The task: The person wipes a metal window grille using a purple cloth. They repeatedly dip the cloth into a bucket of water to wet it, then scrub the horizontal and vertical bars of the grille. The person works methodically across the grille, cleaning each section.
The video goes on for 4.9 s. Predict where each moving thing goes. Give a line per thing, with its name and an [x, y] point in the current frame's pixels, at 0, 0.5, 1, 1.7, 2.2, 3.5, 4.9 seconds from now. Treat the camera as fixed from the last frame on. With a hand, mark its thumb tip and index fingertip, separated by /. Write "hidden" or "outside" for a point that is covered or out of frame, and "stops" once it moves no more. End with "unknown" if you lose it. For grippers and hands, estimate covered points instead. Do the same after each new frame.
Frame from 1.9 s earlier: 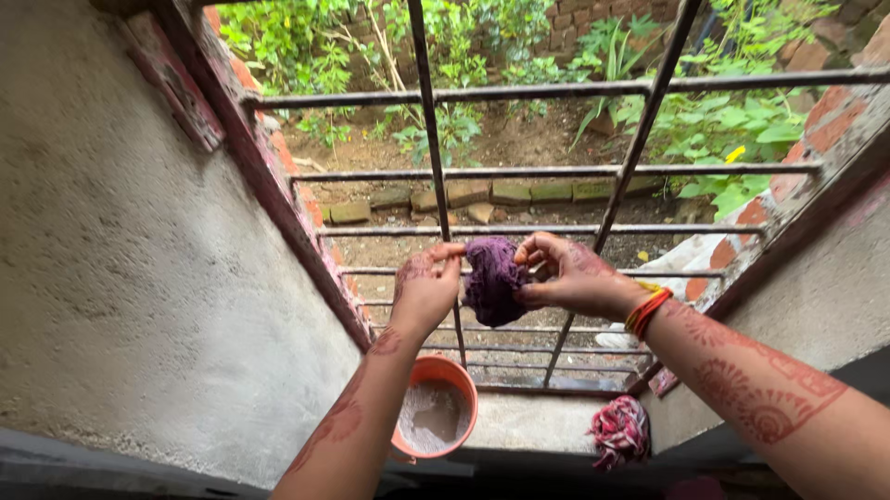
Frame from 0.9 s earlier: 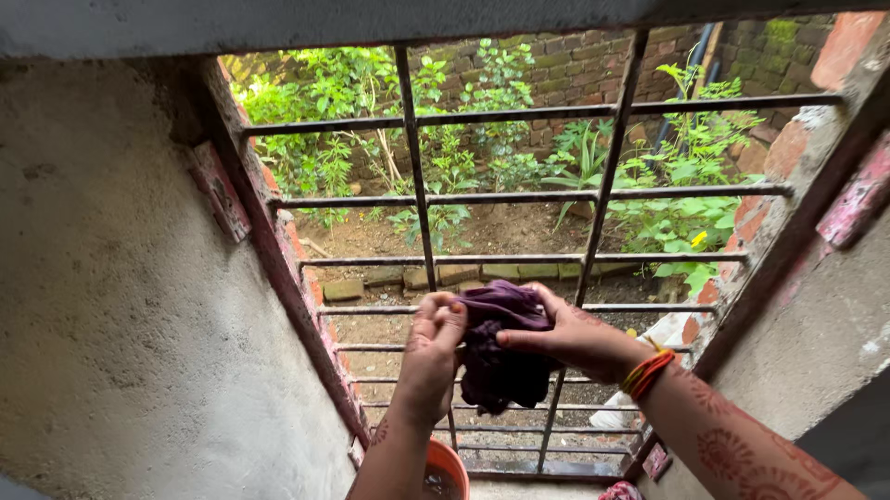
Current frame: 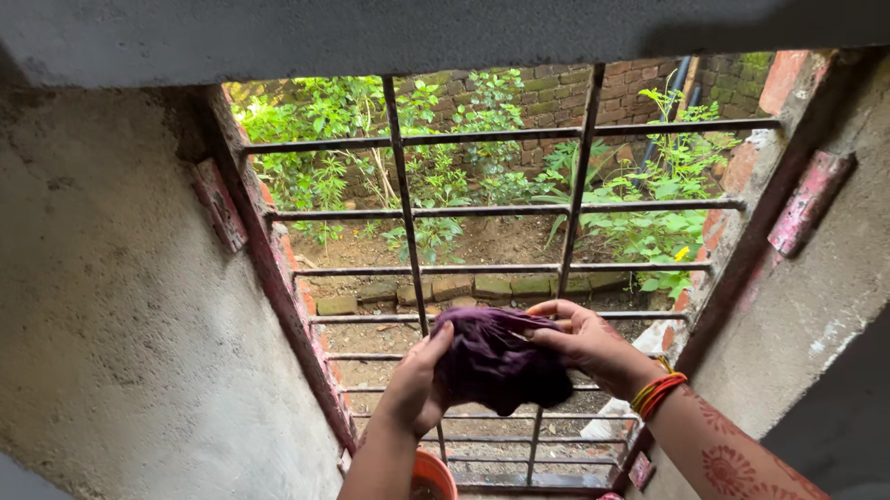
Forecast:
purple cloth: [501, 358] [534, 330] [543, 361] [551, 341] [657, 275] [593, 268] [602, 276]
left hand: [450, 328]/[473, 328] [481, 299]/[510, 304] [513, 313]/[499, 296] [522, 298]/[513, 305] [538, 291]/[521, 266] [562, 297]/[509, 261] [487, 306]/[498, 275]
right hand: [530, 335]/[522, 320] [553, 311]/[539, 293] [579, 398]/[545, 335] [570, 413]/[585, 275] [635, 302]/[662, 245] [577, 303]/[581, 255] [591, 330]/[588, 270]

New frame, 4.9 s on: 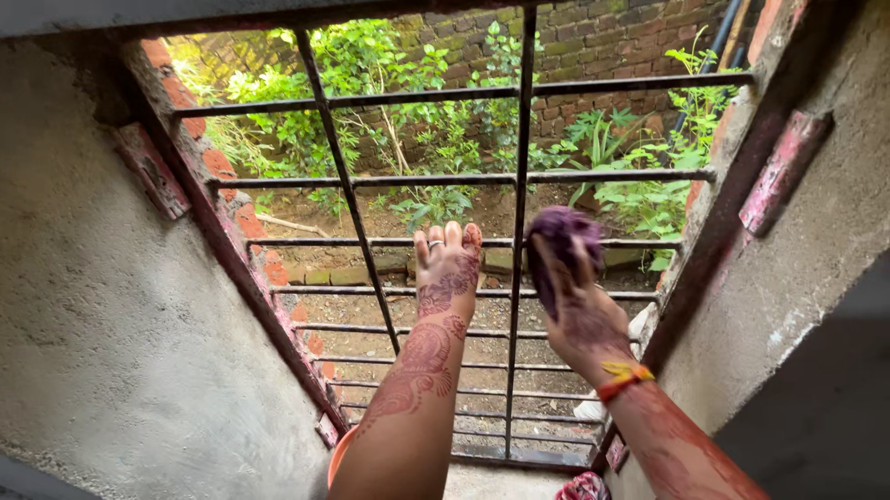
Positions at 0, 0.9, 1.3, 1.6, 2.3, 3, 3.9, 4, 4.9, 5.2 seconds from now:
purple cloth: [560, 250] [610, 298] [619, 294] [533, 311] [511, 345] [451, 298] [412, 309] [441, 309] [435, 311] [469, 309]
left hand: [448, 278]/[462, 246] [449, 262]/[462, 235] [450, 256]/[460, 229] [455, 262]/[464, 236] [537, 350]/[534, 325] [493, 325]/[494, 265] [412, 310]/[419, 275] [438, 300]/[439, 281] [456, 315]/[440, 302] [489, 315]/[490, 295]
right hand: [548, 306]/[543, 243] [582, 343]/[599, 276] [616, 349]/[610, 284] [520, 335]/[522, 280] [541, 330]/[495, 327] [537, 286]/[546, 299] [533, 284]/[546, 286] [533, 285]/[548, 286] [541, 275]/[549, 285] [536, 283]/[547, 284]

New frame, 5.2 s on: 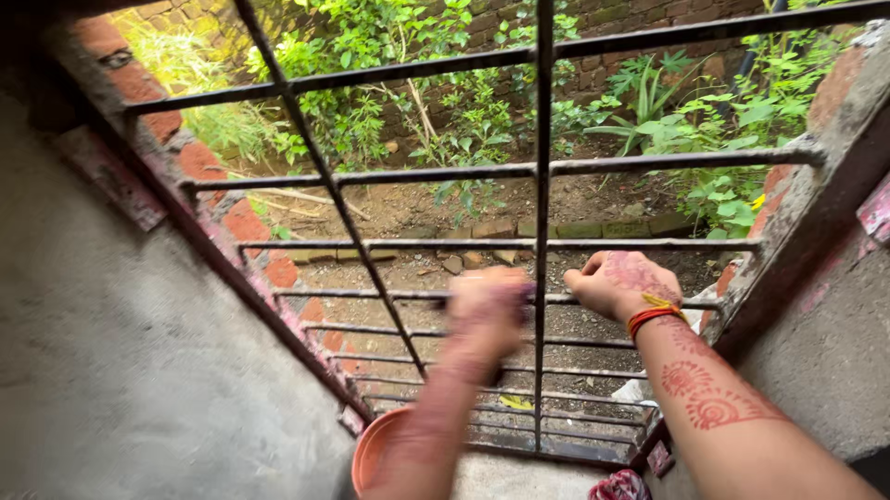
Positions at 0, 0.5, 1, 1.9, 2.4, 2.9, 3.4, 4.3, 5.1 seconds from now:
purple cloth: [494, 308] [405, 315] [388, 312] [477, 290] [447, 367] [406, 430] [406, 468] [420, 435] [400, 409]
left hand: [516, 315]/[518, 291] [453, 287]/[462, 289] [434, 303]/[438, 282] [484, 281]/[473, 269] [441, 356]/[448, 344] [396, 399]/[402, 388] [404, 462]/[400, 429] [426, 450]/[418, 411] [395, 381]/[391, 375]
right hand: [572, 280]/[585, 278] [573, 284]/[588, 284] [573, 277]/[587, 280] [571, 267]/[586, 278] [571, 260]/[600, 276] [484, 373]/[494, 359] [442, 430]/[416, 448] [422, 410]/[407, 420] [406, 375]/[392, 386]

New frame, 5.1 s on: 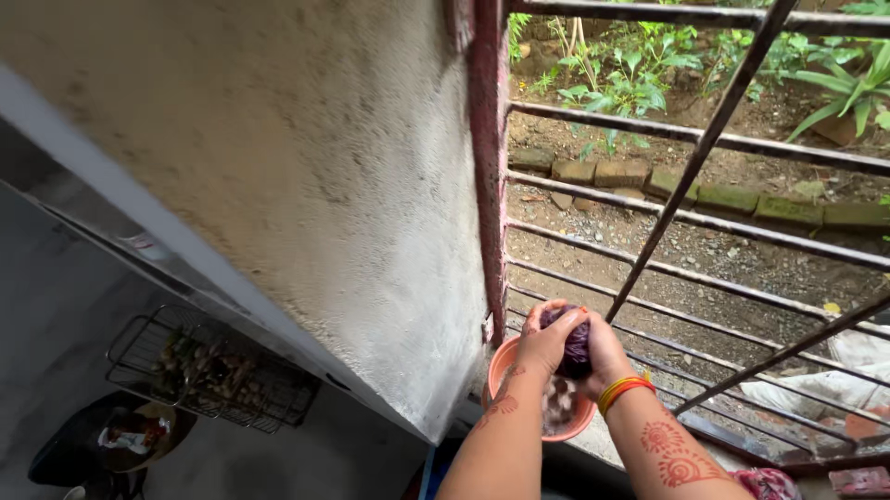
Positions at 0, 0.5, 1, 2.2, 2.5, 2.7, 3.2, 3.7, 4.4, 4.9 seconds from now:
purple cloth: [570, 340] [577, 327] [576, 314] [568, 322] [581, 319] [602, 304] [699, 280] [821, 255] outside [831, 105]
left hand: [582, 310]/[566, 302] [591, 281]/[582, 288] [576, 269]/[570, 287] [544, 282]/[556, 299] [561, 270]/[568, 285] [610, 271]/[613, 298] [653, 233]/[666, 251] [866, 256]/[829, 223] outside [704, 143]/[662, 119]
right hand: [580, 307]/[559, 314] [594, 269]/[550, 297] [598, 282]/[571, 319] [584, 293]/[578, 318] [590, 297]/[588, 313] [629, 284]/[619, 291] [733, 249]/[729, 237] outside/[868, 193] [851, 230]/outside [816, 126]/[883, 111]

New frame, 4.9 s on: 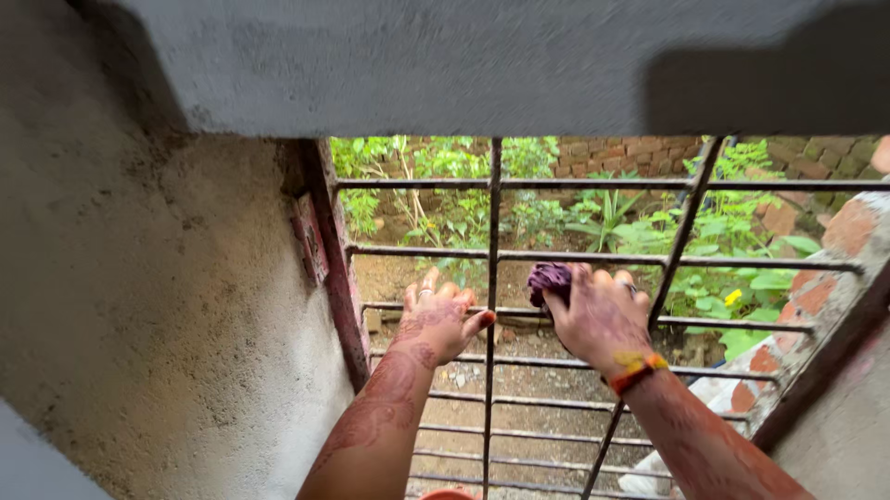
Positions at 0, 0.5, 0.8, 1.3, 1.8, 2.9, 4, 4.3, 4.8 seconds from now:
purple cloth: [552, 283] [572, 302] [525, 312] [578, 319] [581, 310] [517, 314] [575, 354] [508, 355] [529, 348]
left hand: [495, 316]/[471, 298] [501, 321]/[470, 322] [504, 323]/[470, 321] [507, 330]/[472, 322] [503, 318]/[470, 320] [503, 323]/[468, 325] [505, 321]/[474, 313] [503, 319]/[473, 304] [503, 324]/[465, 324]
right hand: [547, 298]/[578, 282] [568, 310]/[563, 289] [514, 334]/[516, 306] [587, 332]/[588, 295] [597, 334]/[598, 292] [533, 316]/[531, 308] [582, 315]/[587, 303] [520, 326]/[510, 298] [534, 315]/[524, 296]

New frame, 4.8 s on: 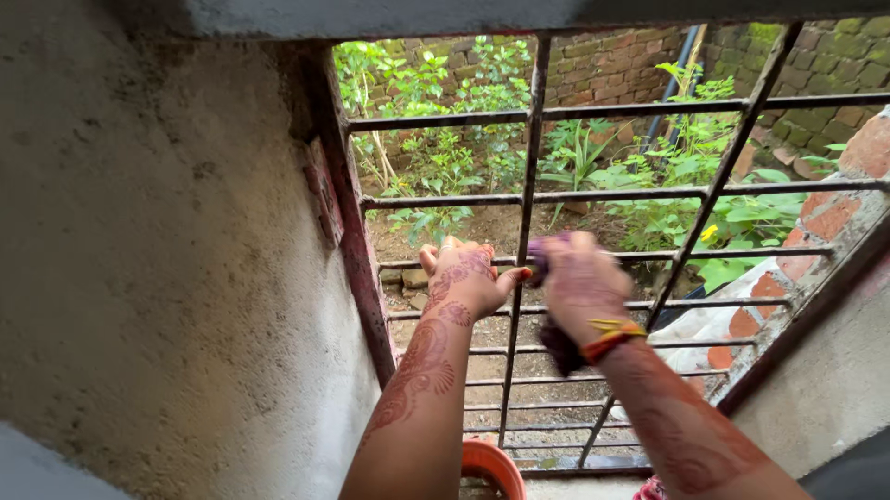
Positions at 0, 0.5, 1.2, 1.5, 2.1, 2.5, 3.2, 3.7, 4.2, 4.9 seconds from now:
purple cloth: [553, 299] [602, 284] [609, 276] [548, 306] [628, 333] [594, 324] [639, 251] [641, 263] [592, 267] [627, 270]
left hand: [527, 277]/[485, 281] [527, 259]/[485, 280] [520, 253]/[476, 278] [515, 258]/[472, 279] [530, 229]/[428, 231] [599, 276]/[590, 263] [624, 269]/[639, 229] [627, 278]/[634, 244] [589, 268]/[590, 252] [634, 267]/[637, 247]
right hand: [557, 265]/[544, 246] [624, 267]/[611, 248] [617, 265]/[603, 247] [556, 268]/[538, 254] [630, 267]/[619, 252] [666, 294]/[636, 282] [705, 248]/[706, 276] [677, 249]/[680, 285] [689, 243]/[694, 264] [687, 241]/[698, 269]

